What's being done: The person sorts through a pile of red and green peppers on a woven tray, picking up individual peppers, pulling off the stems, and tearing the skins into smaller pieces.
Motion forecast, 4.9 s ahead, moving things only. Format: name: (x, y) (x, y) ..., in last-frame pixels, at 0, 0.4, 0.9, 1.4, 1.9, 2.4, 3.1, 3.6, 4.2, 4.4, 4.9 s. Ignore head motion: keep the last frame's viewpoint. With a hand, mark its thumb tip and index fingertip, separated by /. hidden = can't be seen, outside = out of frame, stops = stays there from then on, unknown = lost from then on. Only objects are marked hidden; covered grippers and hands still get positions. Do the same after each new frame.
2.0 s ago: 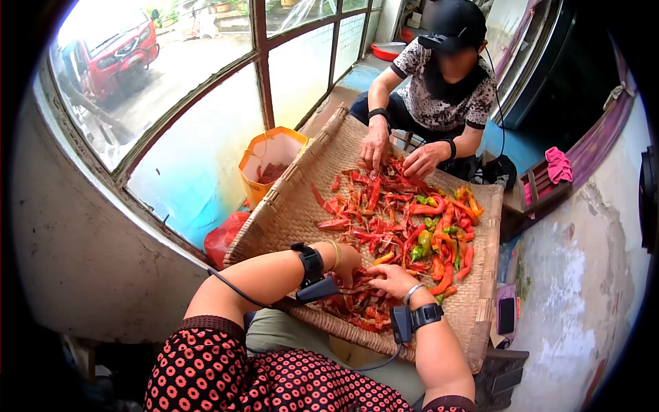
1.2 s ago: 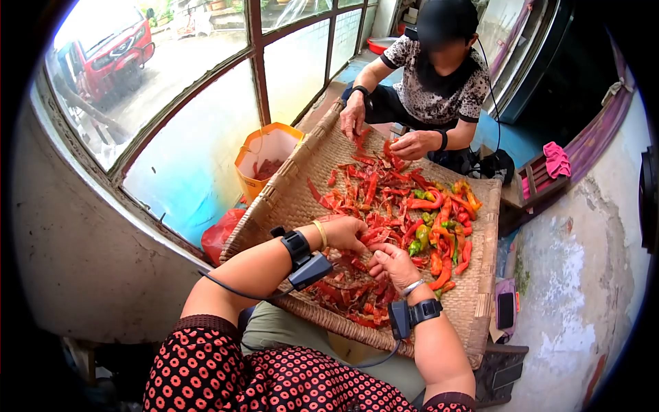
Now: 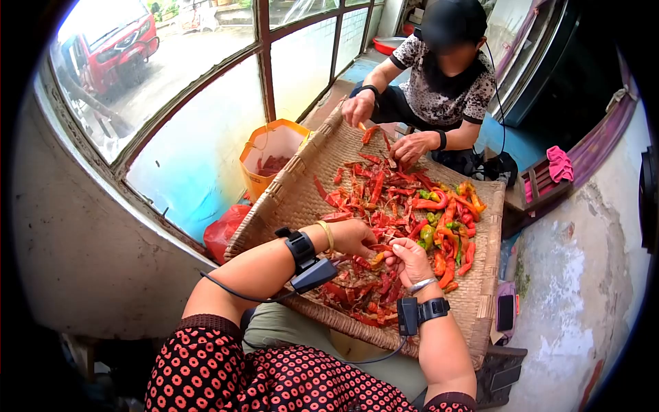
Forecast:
dried red pepper: (380, 248) (375, 185) hidden hidden hidden hidden hidden hidden hidden hidden hidden
dried orange-red pepper: hidden hidden hidden hidden (367, 252) (374, 247) (371, 202) (326, 141) (296, 108) hidden hidden
dried orange-red pepper: hidden hidden hidden hidden hidden hidden hidden (378, 252) (378, 252) (378, 250) (390, 234)
left hand: (371, 253)/(372, 244) (374, 194)/(368, 204) (367, 208)/(367, 206) (349, 307)/(340, 305) (356, 259)/(357, 253) (366, 249)/(372, 236) (366, 208)/(367, 201) (326, 136)/(327, 133) (318, 128)/(311, 112) (312, 149)/(302, 127) (388, 251)/(388, 241)
right hand: (395, 241)/(391, 240) (402, 237)/(394, 236) (378, 258)/(376, 256) (364, 297)/(361, 302) (379, 257)/(376, 246) (385, 266)/(388, 254) (384, 262)/(386, 262) (384, 261)/(386, 261) (384, 262)/(385, 262) (383, 259)/(385, 259) (391, 245)/(390, 245)

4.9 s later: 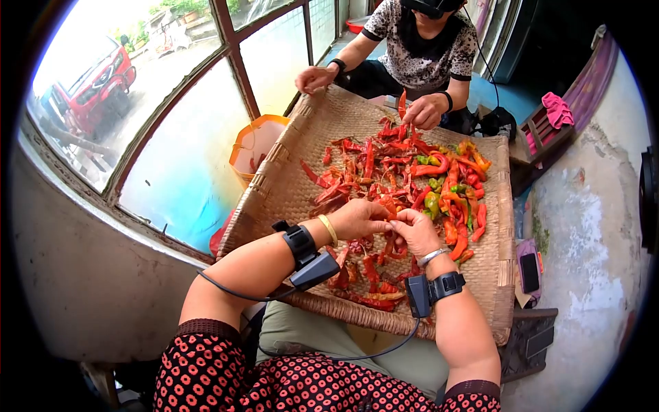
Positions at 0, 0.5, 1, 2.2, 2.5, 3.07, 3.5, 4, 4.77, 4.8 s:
dried orange-red pepper: (388, 207) (379, 192) hidden hidden hidden hidden hidden hidden hidden hidden
thin dried orange pepper: hidden hidden hidden (319, 98) (245, 101) hidden hidden hidden hidden hidden
left hand: (389, 225)/(388, 215) (385, 205)/(379, 208) (282, 120)/(286, 123) (321, 126)/(318, 112) (256, 112)/(244, 99) (381, 225)/(386, 212) (383, 219)/(382, 213) (268, 112)/(251, 102) (363, 242)/(367, 237) (361, 241)/(365, 236)
right hand: (392, 218)/(391, 219) (390, 222)/(388, 220) (391, 222)/(389, 220) (393, 221)/(390, 218) (393, 221)/(390, 219) (399, 213)/(394, 208) (403, 207)/(398, 205) (405, 206)/(399, 209) (385, 249)/(379, 240) (385, 250)/(378, 241)

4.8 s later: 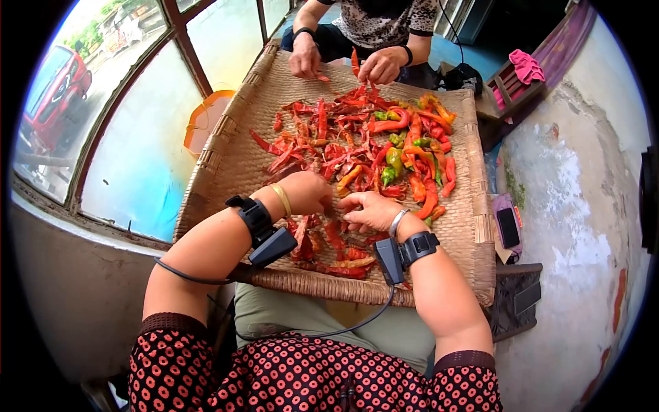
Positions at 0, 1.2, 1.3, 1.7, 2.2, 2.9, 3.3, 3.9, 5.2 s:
small dried red pepper: (335, 209) (339, 177) (337, 169) (227, 77) hidden hidden hidden hidden hidden
small orange-red pepper piece: hidden hidden hidden hidden (345, 173) (344, 172) (209, 78) hidden hidden
left hand: (321, 206)/(325, 201) (330, 178)/(336, 171) (326, 173)/(332, 167) (226, 67)/(225, 60) (336, 178)/(341, 163) (336, 179)/(340, 165) (216, 83)/(206, 68) (331, 268)/(333, 270) (339, 230)/(345, 228)
right hand: (346, 213)/(339, 204) (353, 184)/(347, 175) (351, 189)/(345, 182) (350, 190)/(347, 186) (357, 175)/(348, 171) (362, 167)/(354, 164) (363, 168)/(355, 166) (344, 247)/(345, 255) (355, 202)/(354, 206)

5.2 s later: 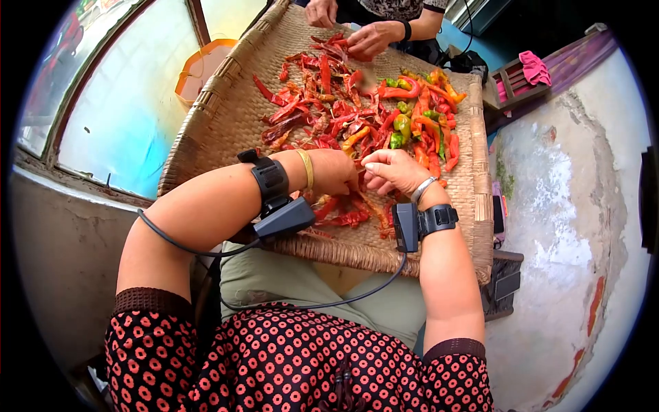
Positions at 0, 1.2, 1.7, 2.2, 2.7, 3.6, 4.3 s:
dried yellowish pepper: hidden hidden hidden (358, 163) (354, 156) (322, 172) (322, 172)
left hand: (344, 190)/(350, 189) (340, 189)/(343, 188) (336, 168)/(340, 164) (354, 154)/(356, 147) (346, 146)/(348, 142) (250, 30)/(239, 21) (320, 180)/(316, 166)
right hand: (366, 162)/(363, 166) (366, 155)/(359, 159) (367, 174)/(360, 154) (367, 163)/(370, 158) (368, 160)/(367, 159) (368, 163)/(365, 158) (366, 180)/(361, 173)

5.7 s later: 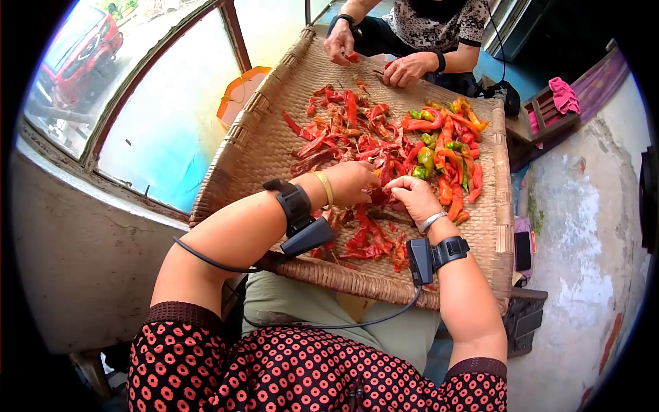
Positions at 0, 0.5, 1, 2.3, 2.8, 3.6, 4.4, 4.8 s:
dried dark red pepper: (379, 193) (384, 186) (384, 178) (381, 183) (388, 173) hidden hidden hidden
left hand: (366, 196)/(378, 184) (380, 189)/(380, 176) (385, 176)/(384, 164) (378, 160)/(378, 151) (379, 189)/(376, 179) (313, 78)/(313, 76) (354, 183)/(368, 160) (375, 223)/(371, 217)
right hand: (392, 187)/(387, 186) (388, 185)/(385, 180) (389, 182)/(387, 169) (393, 183)/(384, 167) (391, 178)/(389, 160) (396, 176)/(393, 169) (401, 195)/(401, 176) (405, 205)/(408, 206)

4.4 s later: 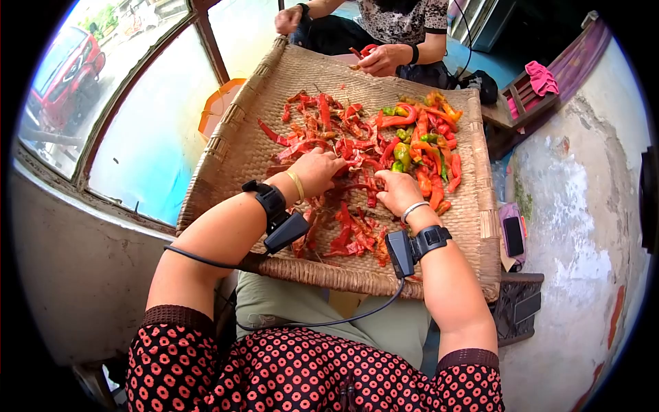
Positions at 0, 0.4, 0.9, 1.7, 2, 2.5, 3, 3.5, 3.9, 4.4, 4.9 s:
dried pale red pepper: hidden hidden (351, 215) (359, 164) (360, 168) (362, 167) (340, 121) hidden hidden hidden hidden
small red pepper piece: hidden hidden hidden hidden hidden hidden hidden hidden (348, 170) (343, 133) (200, 53)
left hand: (331, 183)/(343, 159) (353, 218)/(350, 214) (341, 239)/(342, 236) (356, 187)/(362, 165) (355, 168)/(358, 164) (354, 163)/(356, 162) (335, 124)/(340, 118) (257, 82)/(252, 74) (344, 170)/(359, 155) (341, 137)/(343, 133) (210, 46)/(208, 42)
right hand: (378, 190)/(377, 172) (383, 199)/(386, 200) (369, 220)/(372, 221) (363, 187)/(365, 179) (361, 176)/(364, 165) (370, 179)/(377, 157) (364, 187)/(364, 182) (366, 188)/(366, 184) (356, 184)/(349, 178) (365, 173)/(363, 163) (360, 195)/(359, 184)

